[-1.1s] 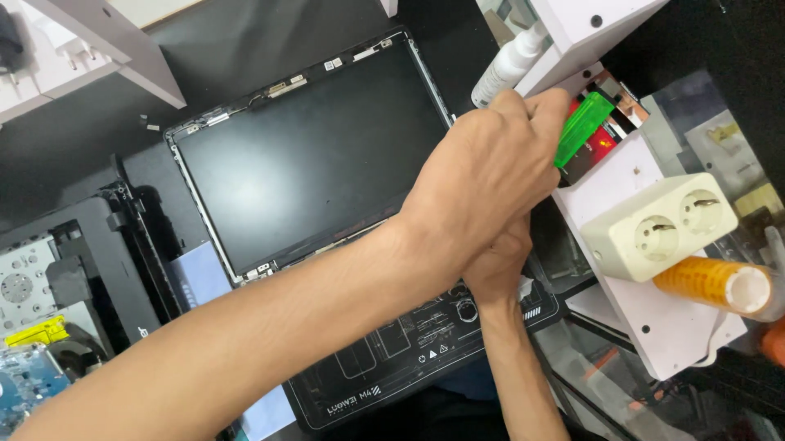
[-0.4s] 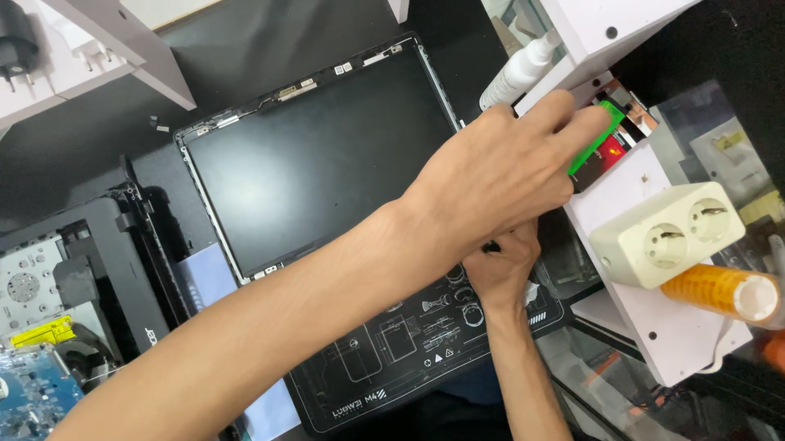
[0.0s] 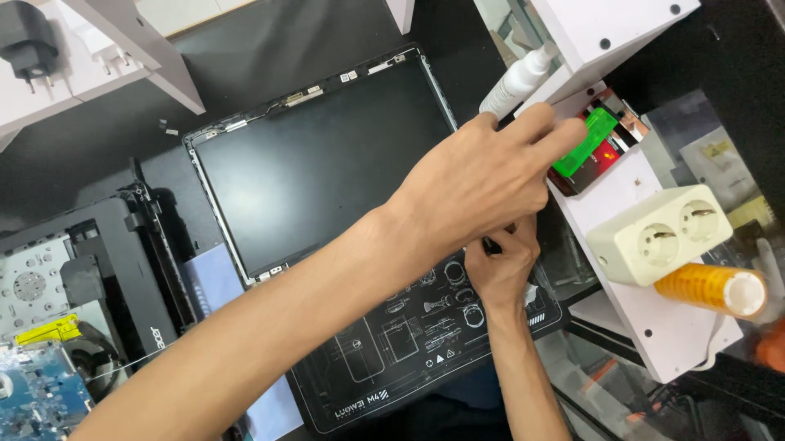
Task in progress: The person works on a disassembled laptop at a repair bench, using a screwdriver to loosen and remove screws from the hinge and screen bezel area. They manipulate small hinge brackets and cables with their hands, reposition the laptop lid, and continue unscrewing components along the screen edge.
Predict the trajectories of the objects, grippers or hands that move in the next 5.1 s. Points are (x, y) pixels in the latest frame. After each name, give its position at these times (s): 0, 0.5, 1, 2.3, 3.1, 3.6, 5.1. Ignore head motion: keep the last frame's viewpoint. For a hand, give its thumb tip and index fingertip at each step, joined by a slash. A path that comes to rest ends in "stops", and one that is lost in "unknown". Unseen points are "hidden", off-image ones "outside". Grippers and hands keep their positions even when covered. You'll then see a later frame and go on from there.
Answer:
long metal hinge bracket: hidden hidden (205, 246) (205, 230) (211, 234) stops
white and black laptop screen cables: hidden hidden (416, 256) (418, 255) (415, 257) (410, 260) (407, 273)
left hand: (499, 174)/(486, 180) (504, 164)/(497, 166) (192, 288)/(184, 293) (217, 263)/(204, 281) (218, 266)/(213, 277) (273, 305)/(267, 295) (257, 315)/(253, 306)
right hand: (473, 223)/(476, 217) (476, 221)/(477, 216) (483, 219)/(475, 199) (504, 215)/(493, 200) (479, 210)/(479, 200) (480, 214)/(480, 203) (482, 231)/(471, 215)

